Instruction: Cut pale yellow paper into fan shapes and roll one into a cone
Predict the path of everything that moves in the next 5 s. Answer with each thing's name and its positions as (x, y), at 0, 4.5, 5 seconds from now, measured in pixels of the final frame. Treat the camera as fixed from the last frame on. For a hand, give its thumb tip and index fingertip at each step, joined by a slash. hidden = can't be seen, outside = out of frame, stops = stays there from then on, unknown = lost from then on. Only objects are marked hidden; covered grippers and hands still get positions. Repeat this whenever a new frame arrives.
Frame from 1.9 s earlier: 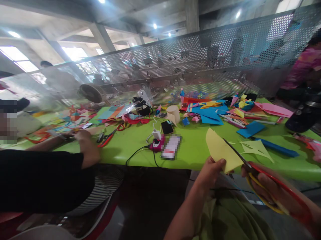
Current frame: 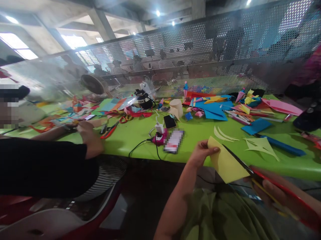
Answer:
pale yellow paper sheet: (227, 162) (233, 171) (234, 171)
left hand: (220, 150)/(218, 146) (227, 154)/(227, 155) (230, 156)/(229, 156)

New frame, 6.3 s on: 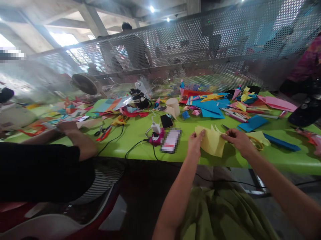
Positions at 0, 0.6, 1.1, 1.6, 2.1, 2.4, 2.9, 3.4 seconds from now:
pale yellow paper sheet: (212, 141) (211, 141) (212, 139) (220, 133) (223, 133) (221, 132) (233, 134) (237, 135)
right hand: (221, 134)/(225, 137) (220, 134)/(225, 136) (222, 133)/(227, 133) (232, 129)/(234, 128) (236, 131)/(237, 130) (236, 132)/(241, 126) (232, 136)/(229, 128) (249, 126)/(246, 123)

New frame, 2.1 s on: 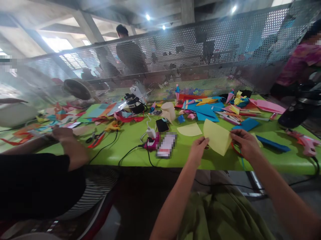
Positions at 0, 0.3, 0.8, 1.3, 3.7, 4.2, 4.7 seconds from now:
red and yellow handled scissors: (237, 149) (237, 149) (237, 149) (237, 149) hidden (232, 132) (232, 132)
pale yellow paper sheet: (217, 137) (215, 136) (227, 138) (231, 138) (200, 118) (205, 120) (206, 120)
left hand: (210, 137)/(210, 138) (212, 137)/(211, 140) (227, 147)/(222, 148) (205, 138)/(194, 130) (194, 114)/(193, 118) (198, 115)/(197, 120) (199, 116)/(198, 120)
right hand: (230, 134)/(231, 133) (230, 135)/(234, 129) (226, 139)/(223, 132) (242, 129)/(239, 126) unknown

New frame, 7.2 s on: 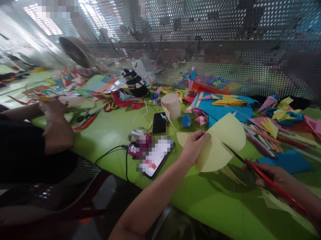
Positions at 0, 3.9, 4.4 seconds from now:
pale yellow paper sheet: (220, 143) (221, 166) (221, 170)
left hand: (212, 134)/(210, 138) (222, 146)/(219, 153) (225, 149)/(220, 157)

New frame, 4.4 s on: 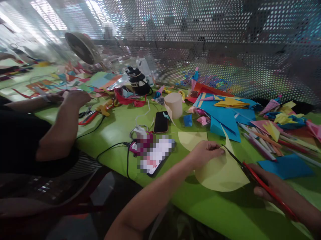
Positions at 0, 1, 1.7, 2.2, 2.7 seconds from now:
red and yellow handled scissors: (256, 178) hidden (294, 168) (288, 169) (287, 170)
pale yellow paper sheet: (222, 171) (207, 137) (201, 143) (201, 143) hidden
pale yellow paper fan shape: hidden (227, 145) (227, 145) (227, 145) (231, 151)
left hand: (227, 150)/(221, 157) (200, 124)/(199, 124) (198, 147)/(196, 132) (194, 141)/(194, 133) (241, 152)/(228, 148)

